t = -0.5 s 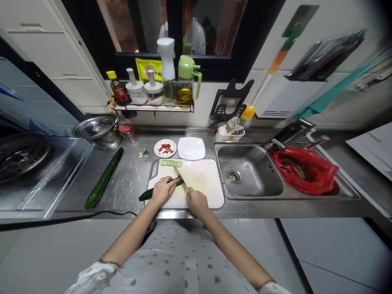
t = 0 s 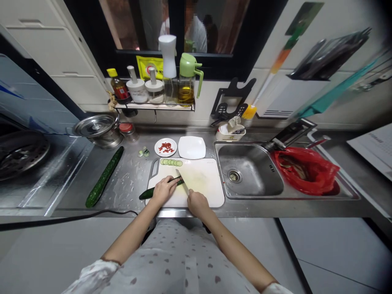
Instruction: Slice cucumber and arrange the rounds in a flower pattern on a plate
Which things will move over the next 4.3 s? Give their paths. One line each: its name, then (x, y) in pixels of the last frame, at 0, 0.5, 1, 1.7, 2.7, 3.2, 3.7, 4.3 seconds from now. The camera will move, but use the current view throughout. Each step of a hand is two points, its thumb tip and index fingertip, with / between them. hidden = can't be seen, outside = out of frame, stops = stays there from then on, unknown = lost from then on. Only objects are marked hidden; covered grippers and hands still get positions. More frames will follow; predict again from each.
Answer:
right hand: (191, 197)/(190, 196) (190, 195)/(188, 194) (192, 198)/(190, 197) (190, 197)/(189, 196) (189, 195)/(187, 194) (187, 191)/(185, 189) (190, 196)/(188, 195) (187, 191)/(185, 189)

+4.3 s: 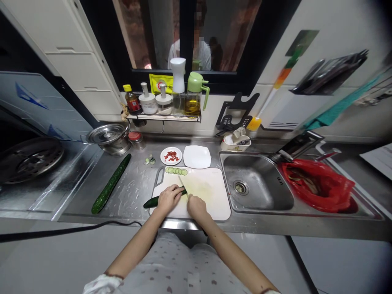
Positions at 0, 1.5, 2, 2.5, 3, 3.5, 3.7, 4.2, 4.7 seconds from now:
kitchen knife with black handle: (187, 193) (198, 201) (207, 204) (211, 203) (215, 202) (218, 204) (217, 203) (214, 200) (211, 196)
round cucumber slice: hidden (188, 189) (192, 192) (194, 194) (187, 176) (187, 172) stops
left hand: (181, 193)/(184, 189) (181, 193)/(183, 186) (191, 196)/(191, 188) (195, 200)/(195, 198) (186, 175)/(185, 176) (184, 171)/(184, 173) (184, 171)/(184, 172) (183, 176)/(182, 175) (168, 202)/(170, 192)
right hand: (192, 201)/(189, 200) (206, 209)/(203, 207) (207, 207)/(205, 197) (209, 207)/(208, 196) (219, 209)/(218, 198) (222, 212)/(221, 201) (221, 212)/(220, 201) (217, 205)/(217, 198) (214, 199)/(214, 195)

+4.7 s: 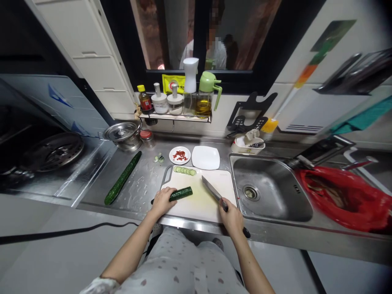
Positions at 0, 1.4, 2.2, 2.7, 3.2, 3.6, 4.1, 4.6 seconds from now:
kitchen knife with black handle: (219, 198) (219, 198) (219, 197) (222, 198) (204, 201) (199, 202) (196, 202) (194, 201)
shorter cut cucumber: (172, 196) (150, 183) stops
round cucumber slice: (193, 172) (193, 172) (194, 173) (193, 174) (183, 186) stops
left hand: (175, 201)/(177, 190) (158, 182)/(152, 175) (192, 173)/(191, 171) (189, 174)/(191, 174) (180, 185)/(179, 183) stops
right hand: (221, 201)/(221, 198) (221, 202)/(221, 198) (223, 205)/(222, 202) (223, 205)/(223, 209) (209, 205)/(210, 208) (204, 207)/(204, 209) (202, 207)/(201, 206) (201, 207)/(197, 204)

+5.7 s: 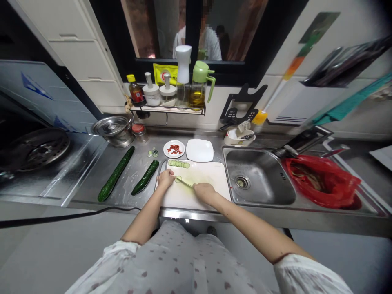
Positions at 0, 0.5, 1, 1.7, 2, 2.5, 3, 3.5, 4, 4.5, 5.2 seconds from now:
kitchen knife with black handle: (192, 187) (192, 188) (198, 193) (204, 191) (203, 192) (205, 191) (207, 192) (207, 191) (199, 194) (195, 194) (194, 193)
round cucumber slice: (178, 179) (178, 179) (179, 179) (173, 171) stops
round cucumber slice: (187, 165) (187, 165) (187, 165) (187, 165) (187, 165) (187, 165) (188, 165) (187, 167) (181, 179) stops
left hand: (175, 177)/(173, 175) (175, 177)/(173, 175) (176, 178)/(176, 176) (172, 171)/(171, 170) (168, 169)/(170, 169) (172, 167)/(172, 167) (187, 166)/(186, 162) (184, 167)/(185, 166) (177, 178)/(179, 175) stops
right hand: (199, 188)/(196, 189) (199, 191)/(196, 191) (206, 198)/(202, 197) (208, 197)/(207, 197) (207, 197)/(207, 198) (208, 196)/(208, 197) (210, 199)/(210, 200) (210, 199)/(210, 200) (204, 200)/(203, 200) (200, 201)/(199, 200) (201, 201)/(197, 198)

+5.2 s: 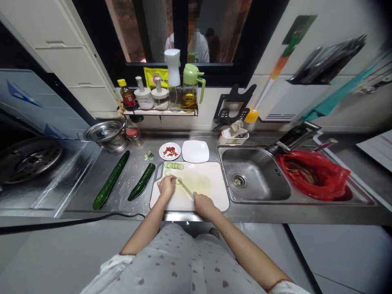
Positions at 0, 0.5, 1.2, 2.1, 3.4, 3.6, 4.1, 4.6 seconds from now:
kitchen knife with black handle: (191, 194) (189, 192) (191, 190) (194, 190) (204, 186) stops
round cucumber slice: (178, 180) (178, 180) (178, 180) (178, 181) (179, 180) (173, 177) (168, 174) (168, 174)
left hand: (174, 179)/(176, 179) (174, 179)/(176, 179) (174, 179)/(176, 179) (173, 179)/(176, 179) (175, 180)/(175, 179) (170, 177)/(170, 177) (165, 174)/(165, 174) (167, 172)/(167, 170)
right hand: (199, 201)/(194, 199) (196, 199)/(192, 197) (198, 193)/(194, 193) (203, 194)/(199, 193) (206, 192)/(206, 190) stops

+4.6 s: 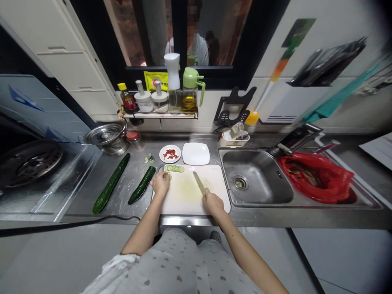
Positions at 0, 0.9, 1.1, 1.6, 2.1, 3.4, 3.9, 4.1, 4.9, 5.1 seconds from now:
kitchen knife with black handle: (202, 189) (202, 189) (203, 189) (201, 191) (195, 199) (192, 194) (192, 192) stops
round cucumber slice: (181, 170) (182, 171) (182, 176) (180, 181) stops
left hand: (168, 175)/(168, 173) (178, 170)/(181, 169) (178, 176)/(179, 174) (176, 182)/(176, 179) stops
right hand: (206, 196)/(205, 194) (207, 197)/(205, 194) (207, 197)/(205, 194) (206, 197)/(204, 196) (200, 203)/(199, 202) (199, 200)/(195, 198) (199, 198)/(195, 196) (199, 196)/(195, 194) (200, 192)/(197, 191) (203, 195)/(198, 194)

